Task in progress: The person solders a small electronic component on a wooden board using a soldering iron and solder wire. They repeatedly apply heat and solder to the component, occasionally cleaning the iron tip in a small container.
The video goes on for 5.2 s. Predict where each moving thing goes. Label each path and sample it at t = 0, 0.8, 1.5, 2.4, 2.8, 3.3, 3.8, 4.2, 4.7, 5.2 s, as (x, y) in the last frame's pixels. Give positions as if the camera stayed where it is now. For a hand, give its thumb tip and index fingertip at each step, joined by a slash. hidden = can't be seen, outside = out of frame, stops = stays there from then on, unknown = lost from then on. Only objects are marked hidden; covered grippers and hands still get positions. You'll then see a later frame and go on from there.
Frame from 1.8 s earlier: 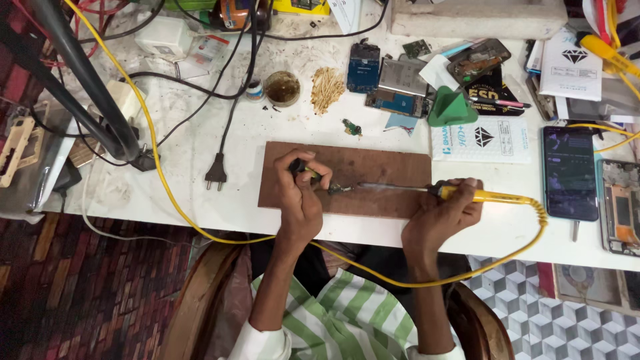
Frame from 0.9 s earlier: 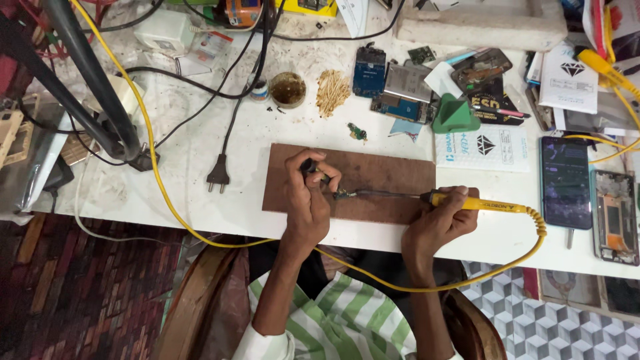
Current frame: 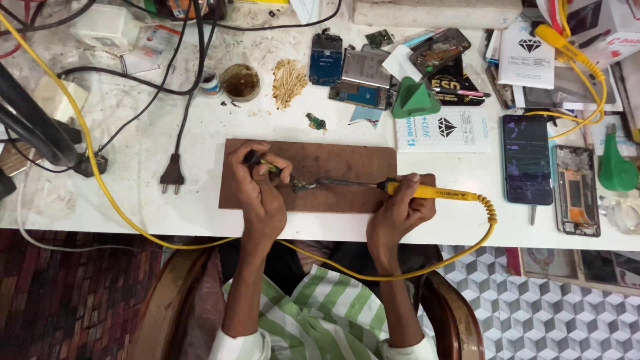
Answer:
yellow soldering iron: (400, 188) (408, 192) (402, 189) (401, 203) (423, 143) (314, 74) (297, 81) (308, 79) (432, 174) (413, 193)
right hand: (416, 175)/(398, 194) (428, 182)/(408, 192) (420, 177)/(400, 187) (417, 192)/(403, 197) (441, 140)/(428, 140) (306, 76)/(311, 63) (286, 87)/(286, 80) (296, 84)/(297, 72) (454, 166)/(436, 178) (433, 186)/(416, 194)

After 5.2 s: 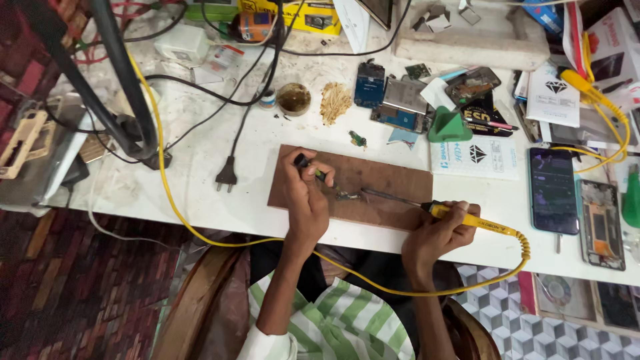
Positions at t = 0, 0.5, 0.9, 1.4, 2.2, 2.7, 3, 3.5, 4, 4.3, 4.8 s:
yellow soldering iron: (446, 212) (440, 212) (440, 210) (439, 214) (436, 218) (434, 218) (436, 216) (433, 213) (441, 217) (445, 219) (438, 221)
green and black screwdriver: (317, 174) (314, 170) (316, 170) (318, 172) (316, 173) (319, 174) (320, 176) (314, 174) (336, 180) (337, 186) (327, 179)
left hand: (309, 166)/(316, 157) (306, 166)/(313, 155) (308, 166)/(314, 154) (307, 166)/(315, 155) (311, 167)/(313, 158) (306, 158)/(308, 153) (306, 158)/(310, 155) (300, 159)/(303, 152) (330, 171)/(339, 163) (333, 175)/(341, 167) (319, 172)/(323, 160)
right hand: (466, 206)/(448, 213) (462, 205)/(445, 213) (460, 204)/(444, 212) (458, 202)/(444, 213) (453, 207)/(440, 218) (450, 207)/(434, 218) (452, 206)/(436, 216) (449, 205)/(435, 216) (462, 210)/(447, 217) (467, 211)/(450, 218) (458, 213)/(447, 219)

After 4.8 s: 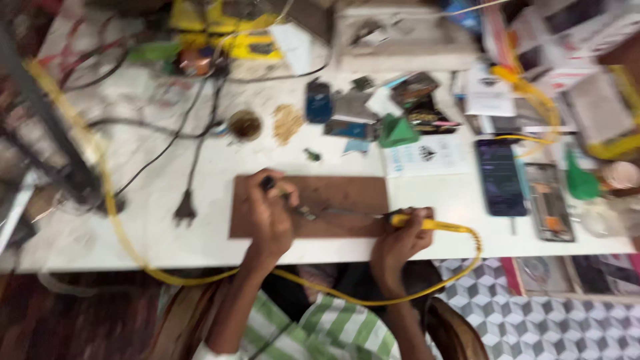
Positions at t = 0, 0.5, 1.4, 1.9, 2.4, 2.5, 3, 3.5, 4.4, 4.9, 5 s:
yellow soldering iron: (404, 220) (413, 225) (413, 209) (415, 207) (411, 206) (409, 207) (408, 208) (406, 212) (396, 217) (390, 221) (390, 224)
green and black screwdriver: (284, 195) (280, 188) (278, 190) (278, 190) (280, 196) (280, 198) (285, 201) (269, 197) (275, 198) stops
small circuit board piece: (306, 214) (318, 221) (316, 218) (316, 218) (307, 221) (306, 222) (306, 221) (302, 217) (305, 222) stops
left hand: (274, 189)/(279, 176) (262, 173)/(271, 169) (261, 177)/(268, 170) (262, 177)/(272, 171) (268, 187)/(281, 181) (269, 188)/(281, 180) (274, 191)/(287, 184) (254, 189)/(265, 183) (265, 190)/(273, 182) (266, 193)/(271, 184) (267, 193)/(273, 188)
right hand: (421, 210)/(411, 217) (431, 217)/(420, 223) (430, 202)/(417, 210) (434, 198)/(420, 208) (429, 197)/(416, 206) (426, 194)/(415, 206) (424, 197)/(411, 208) (425, 198)/(412, 210) (413, 202)/(404, 213) (404, 206)/(398, 218) (402, 210)/(393, 221)

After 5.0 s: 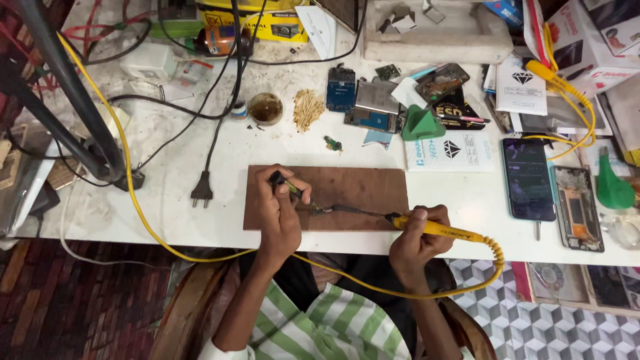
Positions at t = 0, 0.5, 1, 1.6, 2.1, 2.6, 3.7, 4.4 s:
yellow soldering iron: (408, 223) (410, 223) (407, 224) (421, 145) (351, 120) (336, 117) (421, 146) (449, 190)
green and black screwdriver: (292, 189) (291, 194) (291, 198) (294, 197) (302, 202) (300, 201) (301, 196) (303, 190)
left hand: (284, 183)/(290, 178) (279, 192)/(289, 180) (281, 195)/(292, 184) (284, 197)/(294, 186) (294, 199)/(302, 190) (294, 196)/(303, 186) (293, 191)/(301, 184) (294, 181)/(303, 176)
right hand: (422, 209)/(411, 220) (423, 209)/(414, 218) (414, 210)/(409, 223) (430, 146)/(422, 155) (349, 123)/(349, 113) (338, 118)/(334, 108) (448, 143)/(428, 141) (474, 182)/(450, 188)

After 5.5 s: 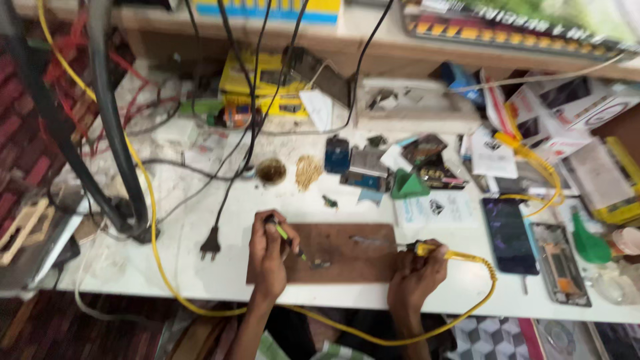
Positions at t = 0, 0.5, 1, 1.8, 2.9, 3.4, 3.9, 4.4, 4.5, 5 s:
yellow soldering iron: (428, 250) (421, 274) (420, 268) (411, 275) (403, 269) (402, 268) (402, 273) (399, 272) stops
right hand: (447, 249)/(426, 246) (442, 258)/(419, 262) (439, 257)/(420, 263) (431, 265)/(416, 268) (423, 260)/(404, 265) (420, 260)/(402, 266) (419, 259)/(403, 267) (413, 261)/(397, 268) (413, 261)/(396, 268) (409, 257)/(392, 264)

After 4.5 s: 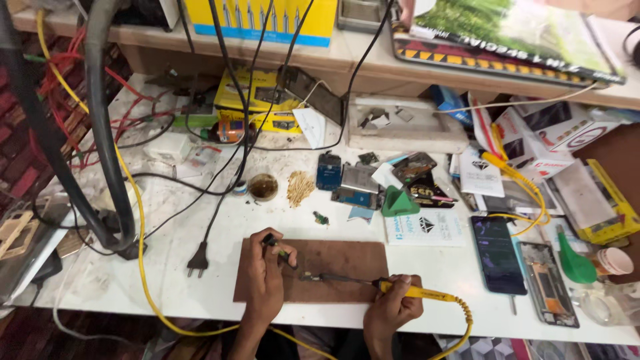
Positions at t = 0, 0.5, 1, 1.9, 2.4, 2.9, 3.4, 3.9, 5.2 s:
yellow soldering iron: (393, 288) (393, 288) (397, 274) (306, 199) (329, 194) (381, 228) (414, 245) (412, 266) (407, 291)
green and black screwdriver: (281, 252) (283, 253) (272, 252) (288, 254) (287, 257) (287, 255) (282, 251) (291, 262) (279, 254)
left hand: (275, 245)/(281, 239) (275, 242)/(282, 237) (269, 246)/(273, 236) (282, 244)/(288, 233) (280, 247)/(287, 237) (280, 243)/(287, 233) (268, 237)/(279, 228) (282, 253)/(291, 248) (266, 244)/(274, 241)
right hand: (408, 279)/(391, 286) (405, 275)/(387, 282) (413, 267)/(407, 267) (307, 206)/(300, 199) (329, 201)/(325, 186) (385, 235)/(379, 216) (435, 247)/(413, 239) (434, 261)/(414, 264) (434, 278)/(416, 283)

